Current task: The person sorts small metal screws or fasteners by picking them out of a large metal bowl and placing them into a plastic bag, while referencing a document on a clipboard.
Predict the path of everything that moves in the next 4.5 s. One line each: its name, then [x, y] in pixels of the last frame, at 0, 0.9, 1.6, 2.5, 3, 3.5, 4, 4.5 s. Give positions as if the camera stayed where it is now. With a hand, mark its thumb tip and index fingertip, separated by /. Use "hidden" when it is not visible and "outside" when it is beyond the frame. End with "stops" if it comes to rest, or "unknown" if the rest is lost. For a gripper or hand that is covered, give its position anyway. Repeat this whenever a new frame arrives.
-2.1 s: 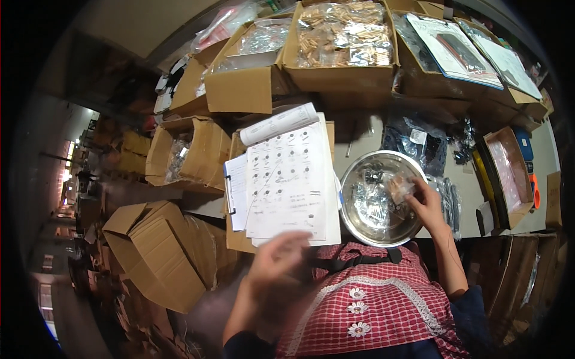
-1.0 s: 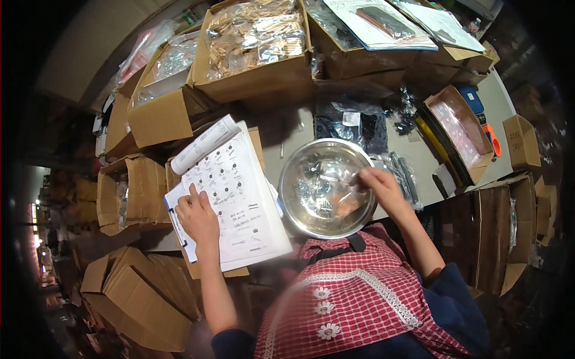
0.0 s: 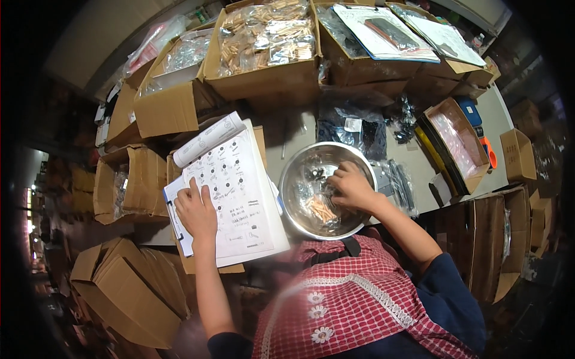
clear bag of small screws: [331, 188] [344, 182] [343, 186] [352, 194] [343, 215] [349, 217] [348, 218] [341, 212]
left hand: [205, 189]/[194, 180] [206, 188]/[195, 180] [205, 189]/[194, 180] [211, 192]/[202, 180] [332, 222]/[328, 213] [344, 222]/[337, 209] [331, 217]/[327, 209] [334, 216]/[326, 197]
right hand: [335, 197]/[333, 180] [353, 185]/[345, 169] [350, 188]/[342, 175] [356, 192]/[362, 184] [361, 223]/[359, 196] [359, 221]/[355, 206] [373, 206]/[366, 176] [358, 211]/[352, 191]

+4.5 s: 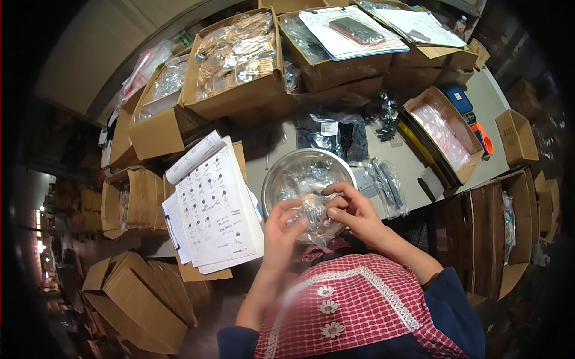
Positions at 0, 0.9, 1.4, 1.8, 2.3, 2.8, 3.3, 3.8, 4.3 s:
clear bag of small screws: [314, 215] [320, 226] [319, 227] [313, 222] [306, 218] [314, 222] [315, 223] [321, 224] [329, 226]
left hand: [307, 220]/[300, 202] [319, 227]/[312, 210] [319, 229]/[312, 214] [313, 219]/[304, 205] [303, 216]/[292, 204] [311, 216]/[299, 204] [312, 217]/[301, 203] [321, 226]/[316, 213] [320, 226]/[319, 214]
right hand: [330, 213]/[325, 194] [330, 227]/[322, 201] [332, 228]/[326, 194] [337, 234]/[321, 199] [327, 224]/[319, 195] [331, 225]/[328, 198] [333, 232]/[325, 203] [331, 225]/[323, 196] [337, 223]/[328, 194]

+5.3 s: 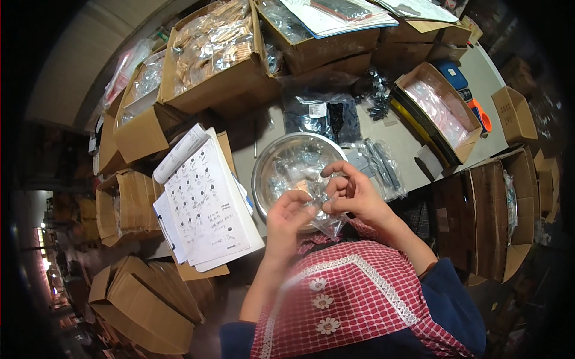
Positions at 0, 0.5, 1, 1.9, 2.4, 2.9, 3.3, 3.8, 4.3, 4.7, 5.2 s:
clear bag of small screws: [324, 210] [326, 201] [327, 198] [323, 195] [326, 201] [321, 212] [364, 180] [408, 164] [397, 159] stops
left hand: [312, 210]/[307, 196] [314, 207]/[307, 190] [319, 207]/[307, 188] [317, 197]/[312, 185] [316, 197]/[315, 192] [313, 195]/[314, 194] [313, 197]/[315, 193] [229, 193]/[230, 186] [190, 201]/[183, 187] [189, 194]/[183, 184] [190, 202]/[179, 194]
right hand: [329, 207]/[324, 176] [330, 199]/[336, 170] [328, 199]/[335, 168] [327, 197]/[332, 168] [329, 201]/[333, 173] [325, 208]/[322, 187] [369, 169]/[367, 166] [416, 153]/[411, 143] [407, 148]/[401, 138] [334, 195]/[319, 182] [309, 202]/[301, 190]

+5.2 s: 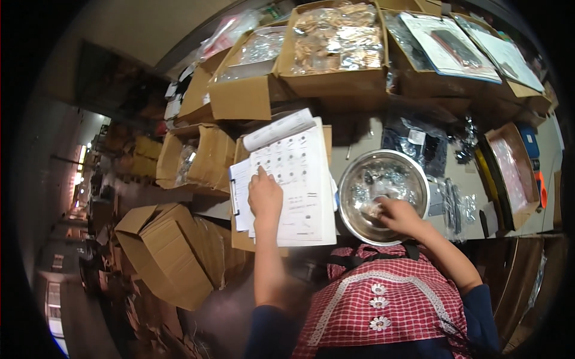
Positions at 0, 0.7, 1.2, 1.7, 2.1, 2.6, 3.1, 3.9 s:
clear bag of round metal fasteners: hidden [395, 183] [392, 182] [383, 203] [399, 212] [389, 205] [400, 197] [414, 211]
left hand: [270, 178]/[261, 167] [274, 180]/[266, 162] [275, 178]/[268, 160] [381, 209]/[379, 193] [398, 208]/[397, 203] [392, 213]/[391, 193] [386, 207]/[387, 192] [400, 214]/[403, 198]
right hand: [381, 218]/[378, 204] [404, 193]/[403, 184] [395, 187]/[397, 177] [397, 200]/[390, 186] [409, 217]/[407, 201] [400, 210]/[402, 208] [418, 198]/[410, 201] [419, 228]/[414, 211]

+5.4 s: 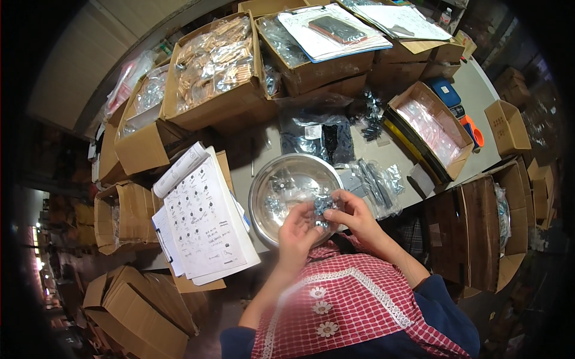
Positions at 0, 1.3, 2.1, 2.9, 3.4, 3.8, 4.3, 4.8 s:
clear bag of round metal fasteners: [323, 210] [324, 216] [321, 218] [323, 218] [327, 221] [397, 174] [392, 181] [398, 178]
left hand: [322, 229]/[316, 203] [316, 224]/[316, 208] [314, 218]/[314, 208] [316, 214]/[316, 209] [320, 214]/[320, 211] [301, 219]/[304, 209] [296, 221]/[287, 203] [280, 230]/[265, 211]
right hand: [328, 214]/[325, 203] [326, 218]/[322, 210] [323, 220]/[318, 210] [323, 214]/[317, 206] [324, 208]/[323, 210] [404, 155]/[400, 156] [390, 172]/[393, 155] [421, 184]/[420, 161]

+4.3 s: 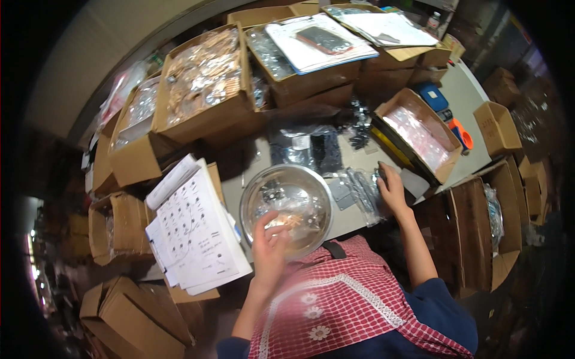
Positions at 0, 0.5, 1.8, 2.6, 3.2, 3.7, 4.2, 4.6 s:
left hand: [286, 231]/[276, 213] [271, 240]/[255, 221] [217, 277]/[211, 269] [290, 282]/[293, 278] [312, 269]/[314, 265] [328, 293]/[327, 286] [310, 297]/[303, 294] [308, 355]/[304, 354]
right hand: [379, 180]/[381, 163] [410, 190]/[409, 167] [380, 158]/[375, 148] [353, 151]/[347, 144] [362, 157]/[355, 151] [312, 195]/[312, 195] [294, 265]/[292, 266] [237, 337]/[234, 340]

